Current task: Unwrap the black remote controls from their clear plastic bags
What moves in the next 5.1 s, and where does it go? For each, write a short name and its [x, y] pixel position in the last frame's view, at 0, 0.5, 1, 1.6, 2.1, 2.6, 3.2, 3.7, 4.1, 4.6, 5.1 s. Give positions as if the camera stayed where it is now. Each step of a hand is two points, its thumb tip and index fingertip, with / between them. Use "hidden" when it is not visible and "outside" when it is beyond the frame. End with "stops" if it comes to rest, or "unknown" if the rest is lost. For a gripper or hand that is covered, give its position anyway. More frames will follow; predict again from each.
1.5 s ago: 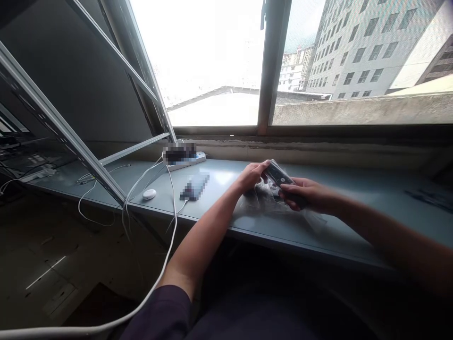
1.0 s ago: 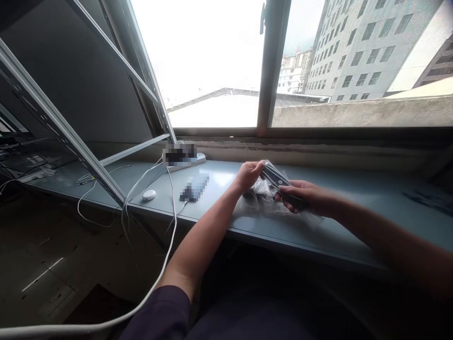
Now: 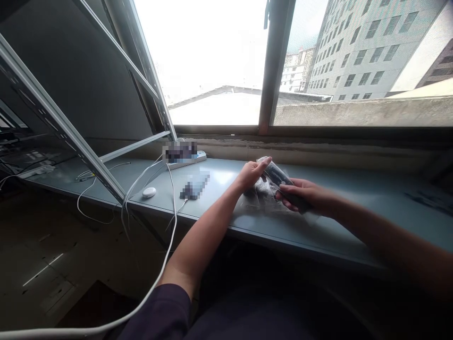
black remote control: [286, 186] [286, 185] [286, 187] [288, 188] [290, 189] [289, 189] [296, 181] stops
clear plastic bag: [285, 184] [282, 181] [279, 178] [274, 173] [269, 167] [263, 163] [247, 157] [254, 154] [251, 159] [248, 161] [232, 170]
left hand: [271, 157]/[265, 179] [269, 154]/[264, 176] [269, 154]/[266, 176] [271, 156]/[270, 175] [271, 157]/[269, 175] [276, 161]/[271, 177] [251, 148]/[259, 152] [254, 146]/[262, 151] [230, 147]/[238, 149] [250, 160]/[243, 154] [234, 162]/[226, 155]
right hand: [280, 186]/[280, 195] [279, 187]/[281, 192] [279, 186]/[280, 192] [279, 188]/[279, 192] [279, 186]/[276, 187] [279, 184]/[276, 186] [288, 169]/[277, 168] [287, 170]/[279, 169] [284, 172]/[276, 171] [286, 171]/[277, 170] [287, 173]/[278, 174]

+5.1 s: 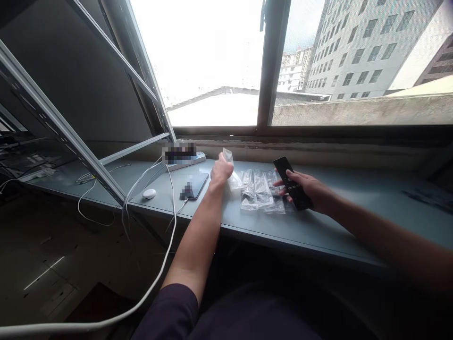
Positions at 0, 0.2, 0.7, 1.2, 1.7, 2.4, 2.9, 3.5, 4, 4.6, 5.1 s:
black remote control: [292, 183] [294, 183] [294, 183] [293, 183] [295, 181] [294, 176] [295, 177] [292, 176] [294, 176] [300, 167] [292, 178]
clear plastic bag: [231, 171] [231, 183] [223, 181] [221, 181] stops
left hand: [233, 163]/[225, 156] [235, 168]/[227, 159] [235, 175]/[235, 174] [232, 175]/[232, 170] [238, 171]/[240, 165] [245, 167]/[245, 166] stops
right hand: [285, 173]/[277, 173] [286, 172]/[277, 173] [288, 171]/[278, 171] [289, 170]/[278, 171] [293, 168]/[280, 170] [292, 169]/[282, 170] [295, 166]/[283, 167] [293, 166]/[287, 168] [290, 171]/[285, 169] [287, 176]/[294, 167] [283, 181]/[284, 173]

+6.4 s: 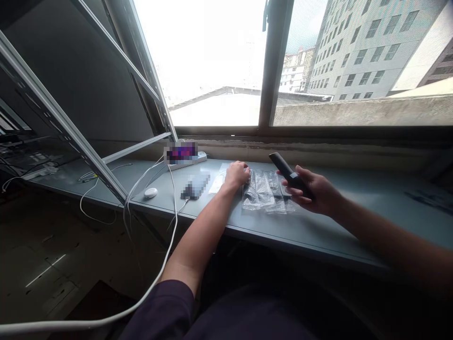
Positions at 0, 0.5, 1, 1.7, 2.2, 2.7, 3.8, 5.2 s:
black remote control: [292, 177] [287, 177] [292, 180] [301, 173] [301, 190] stops
black remote control: [286, 192] [286, 192] [286, 192] [286, 192] [286, 192] [286, 192] [298, 174] [281, 181]
clear plastic bag: [287, 195] [287, 195] [287, 195] [287, 195] [287, 195] [287, 195] [295, 174] [283, 184]
left hand: [248, 168]/[248, 169] [248, 169]/[248, 169] [249, 170]/[248, 171] [252, 170]/[252, 171] [253, 170]/[254, 171] [258, 171]/[258, 172] [258, 171]/[260, 169] [270, 159]/[262, 168]
right hand: [294, 169]/[283, 172] [288, 174]/[283, 173] [289, 182]/[288, 174] [298, 169]/[298, 162] [293, 181]/[291, 178] [287, 200]/[278, 186] [293, 171]/[299, 171] [279, 183]/[276, 183]

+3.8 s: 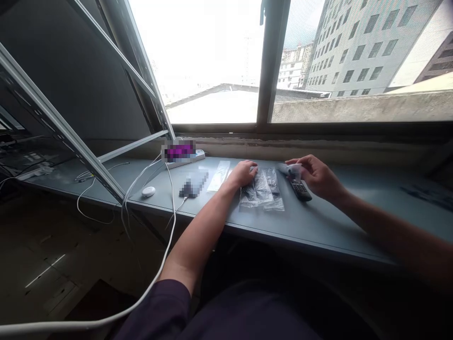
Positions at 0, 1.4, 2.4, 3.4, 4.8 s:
black remote control: [296, 171] [280, 178] [280, 188] [279, 185] [284, 188]
clear plastic bag: [293, 171] [282, 181] [282, 192] [276, 181] [268, 168]
left hand: [256, 168]/[258, 166] [268, 156]/[260, 166] [270, 159]/[261, 175] [267, 156]/[261, 173] [273, 161]/[262, 178]
right hand: [291, 168]/[297, 168] [277, 180]/[274, 180] [271, 185]/[273, 191] [271, 186]/[275, 188] [272, 184]/[274, 186]

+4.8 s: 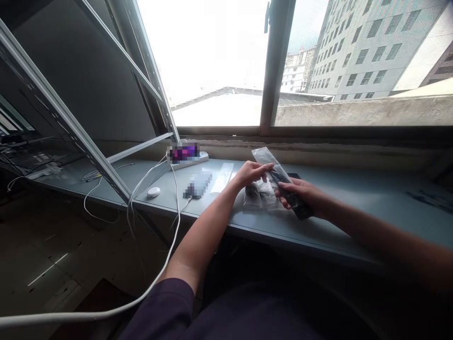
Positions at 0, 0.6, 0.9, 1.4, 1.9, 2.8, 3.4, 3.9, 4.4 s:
black remote control: [289, 190] [287, 190] [286, 189] [288, 190] [291, 190] [302, 180] stops
clear plastic bag: [273, 170] [269, 169] [266, 167] [262, 164] [253, 158] [233, 169] [224, 173] [225, 177] hidden
left hand: [277, 164]/[266, 180] [275, 164]/[267, 181] [274, 161]/[266, 177] [274, 162]/[261, 177] [259, 151]/[259, 166] unknown
right hand: [275, 186]/[278, 188] [275, 184]/[277, 189] [275, 185]/[278, 191] [275, 184]/[278, 189] [277, 183]/[277, 185] [302, 163]/[288, 168] [301, 164]/[285, 170] [298, 168]/[285, 169] [297, 168]/[285, 168]

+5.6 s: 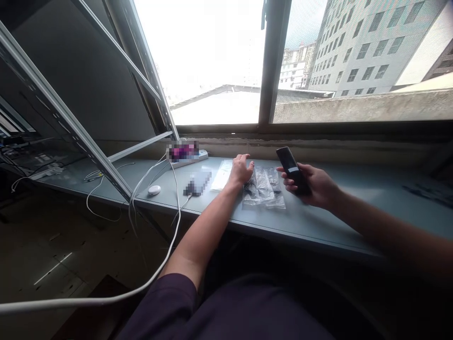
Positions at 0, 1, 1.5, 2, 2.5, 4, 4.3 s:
left hand: [251, 162]/[251, 156] [265, 173]/[273, 188] unknown
right hand: [294, 165]/[284, 164] [292, 169]/[283, 165] [301, 164]/[286, 164] [297, 166]/[287, 162] [297, 166]/[287, 165] [287, 171]/[286, 165] [283, 176]/[290, 168]

